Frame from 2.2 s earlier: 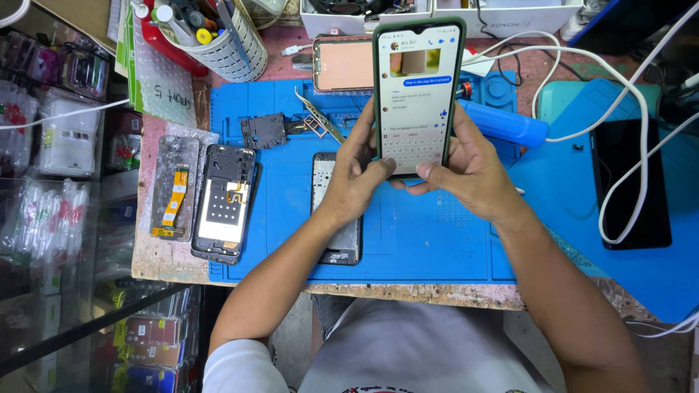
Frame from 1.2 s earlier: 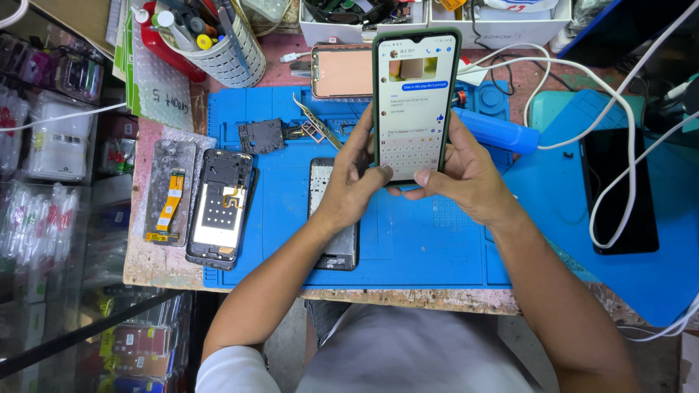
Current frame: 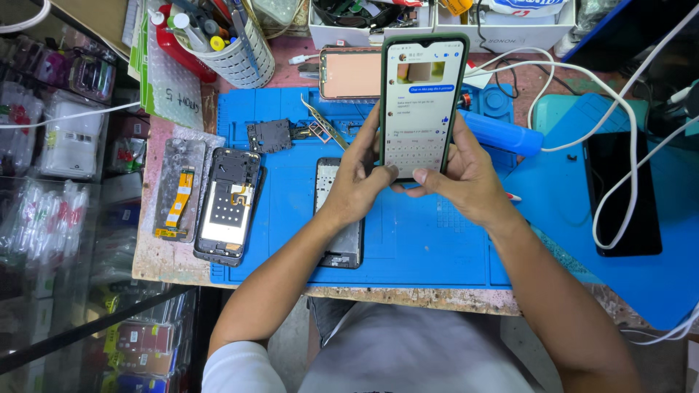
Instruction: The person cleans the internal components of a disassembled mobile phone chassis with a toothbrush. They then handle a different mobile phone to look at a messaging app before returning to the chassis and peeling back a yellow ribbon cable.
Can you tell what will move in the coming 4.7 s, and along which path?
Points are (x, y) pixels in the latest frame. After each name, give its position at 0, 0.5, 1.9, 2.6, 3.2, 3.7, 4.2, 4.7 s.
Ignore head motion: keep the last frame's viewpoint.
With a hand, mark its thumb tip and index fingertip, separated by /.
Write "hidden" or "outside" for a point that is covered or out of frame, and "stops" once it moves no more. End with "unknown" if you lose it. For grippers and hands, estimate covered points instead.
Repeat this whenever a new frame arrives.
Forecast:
left hand: (390, 175)/(382, 97) (390, 172)/(382, 94) (385, 176)/(387, 95) (395, 163)/(385, 96) (397, 168)/(384, 99) (398, 159)/(387, 95) (394, 162)/(383, 96) (393, 170)/(382, 97)
right hand: (419, 173)/(437, 99) (427, 165)/(438, 100) (430, 182)/(440, 96) (429, 176)/(441, 98) (428, 165)/(439, 99) (434, 160)/(437, 101) (429, 171)/(439, 100) (428, 162)/(439, 101)

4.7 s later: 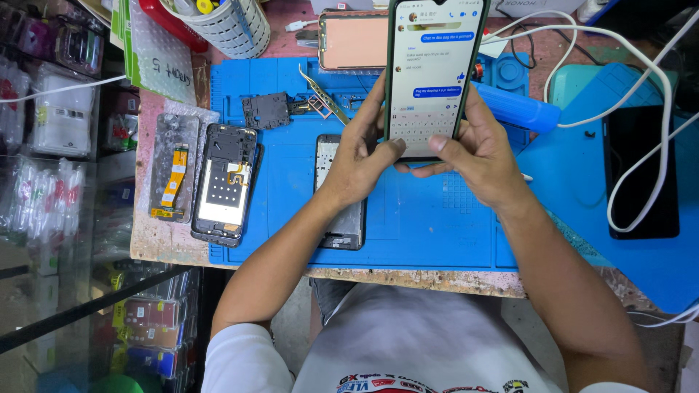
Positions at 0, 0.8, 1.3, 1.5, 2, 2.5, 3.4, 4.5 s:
smartphone in a green case: (431, 75) (441, 80) (435, 77) (447, 81) (436, 73) (429, 75) (445, 81) (435, 78)
left hand: (397, 149)/(387, 68) (402, 152)/(392, 72) (398, 151)/(387, 71) (406, 157)/(399, 76) (397, 145)/(391, 62) (401, 136)/(383, 66) (414, 149)/(398, 68) (388, 136)/(390, 64)
right hand: (435, 140)/(449, 72) (440, 132)/(452, 77) (434, 146)/(451, 75) (436, 135)/(455, 81) (433, 146)/(451, 73) (433, 152)/(447, 74) (478, 109)/(451, 80) (432, 146)/(439, 83)

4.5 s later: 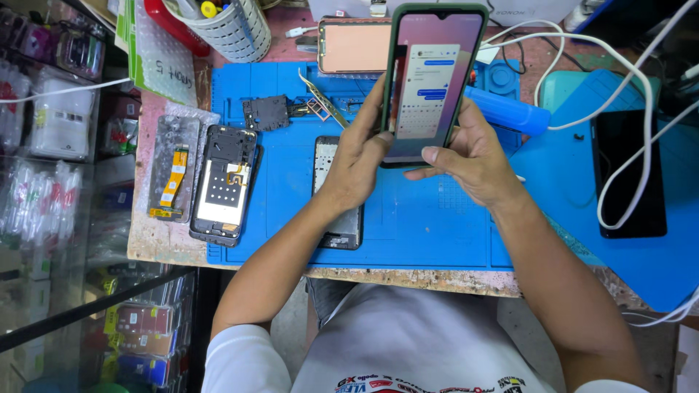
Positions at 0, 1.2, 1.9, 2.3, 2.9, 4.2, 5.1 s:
smartphone in a green case: (430, 86) (419, 86) (420, 87) (411, 96) (409, 93) hidden hidden
white and red toothbrush: hidden hidden (507, 174) (507, 174) (507, 174) (452, 156) (429, 171)
black phone chassis with silver plate: (339, 194) (339, 194) (339, 194) (339, 194) (339, 194) (339, 194) (373, 190)
left hand: (385, 142)/(386, 73) (401, 141)/(372, 70) (390, 131)/(378, 72) (361, 104)/(382, 88) (426, 142)/(358, 66) unknown
right hand: (428, 151)/(433, 91) (432, 155)/(424, 90) (437, 152)/(420, 97) (433, 156)/(413, 102) (436, 157)/(412, 98) (469, 174)/(476, 158) (457, 204)/(429, 173)

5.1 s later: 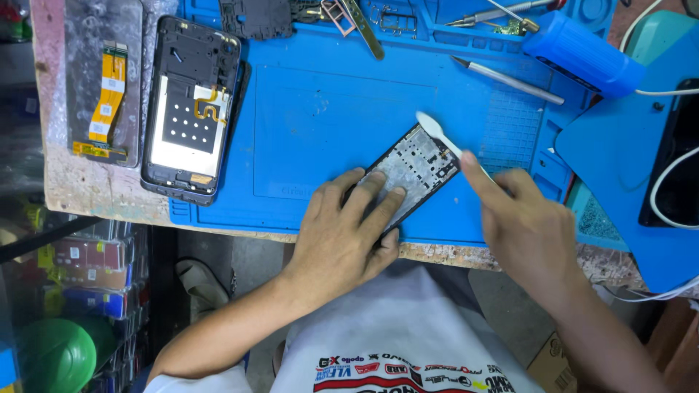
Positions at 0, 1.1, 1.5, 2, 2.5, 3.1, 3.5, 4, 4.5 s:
white and red toothbrush: (472, 164) (383, 258) (439, 251) (425, 271) (454, 183) (520, 135) (473, 88) stops
black phone chassis with silver plate: (401, 180) (384, 213) (384, 200) (386, 203) (387, 207) (394, 211) (371, 224) (437, 179) (479, 161)
display panel with yellow ribbon cable: (105, 82) (105, 82) (105, 82) (105, 82) (105, 82) (105, 82) (105, 82) (105, 82) (141, 84)
left hand: (392, 235)/(395, 192) (370, 265)/(267, 257) (366, 257)/(271, 239) (365, 262)/(270, 247) (366, 264)/(272, 252) (370, 269)/(298, 235) (384, 257)/(339, 193) (279, 237)/(251, 195) (142, 140)/(77, 115)
right hand: (491, 203)/(470, 165) (425, 279)/(404, 244) (466, 278)/(445, 251) (467, 278)/(446, 245) (454, 253)/(432, 215) (518, 203)/(499, 166) (470, 214)/(473, 187) (449, 198)/(438, 162) (480, 188)/(471, 167)

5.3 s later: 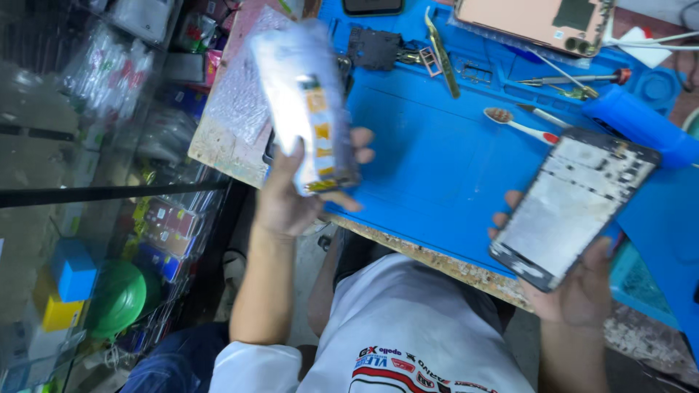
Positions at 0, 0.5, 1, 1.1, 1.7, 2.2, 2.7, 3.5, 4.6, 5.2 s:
black phone chassis with silver plate: (573, 207) (572, 207) (577, 214) (575, 213) (568, 223) (573, 223) (601, 211) (634, 231) (628, 237) (627, 238)
display panel with yellow ribbon cable: (306, 107) (483, 189) (470, 182) (471, 183) (455, 177) (455, 183) (429, 161) (442, 168) (456, 187) (432, 185)
left hand: (298, 145)/(336, 114) (449, 233)/(463, 162) (449, 233)/(451, 164) (450, 235)/(452, 166) (447, 232)/(437, 163) (441, 237)/(440, 169) (439, 209)/(417, 163) (429, 196)/(469, 148) (447, 304)/(469, 246) (449, 218)/(464, 191)
right hand: (607, 243)/(548, 188) (578, 250)/(546, 186) (575, 259)/(551, 187) (569, 261)/(551, 190) (535, 277)/(548, 203) (536, 275)/(553, 206) (551, 262)/(579, 195) (586, 275)/(610, 213) (597, 275)/(603, 220) (602, 277)/(602, 215)

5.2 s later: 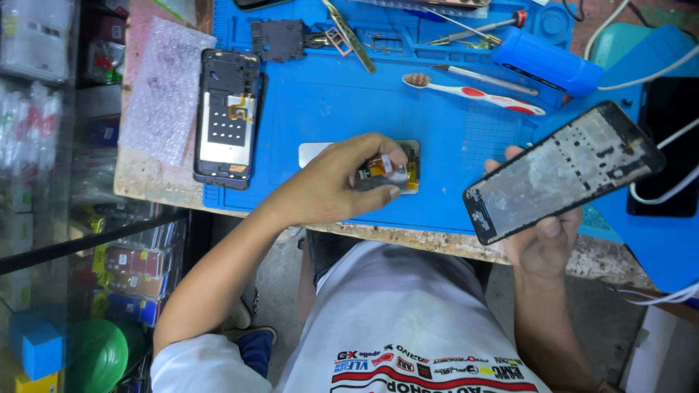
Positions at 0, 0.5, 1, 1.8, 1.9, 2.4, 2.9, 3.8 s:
black phone chassis with silver plate: (562, 172) (581, 151) (561, 183) (536, 181) (534, 181) (531, 184) (517, 185) (484, 197)
left hand: (390, 196)/(398, 164) (458, 168)/(463, 161) (461, 168)/(458, 166) (455, 176)/(459, 155) (455, 173)/(457, 152) (446, 173)/(446, 152) (408, 163)/(416, 146) (378, 209)/(398, 168)
right hand: (545, 218)/(538, 155) (566, 198)/(564, 126) (512, 219)/(573, 146) (488, 220)/(538, 149) (487, 218)/(537, 149) (482, 216)/(540, 151) (471, 217)/(534, 149) (442, 225)/(501, 149)

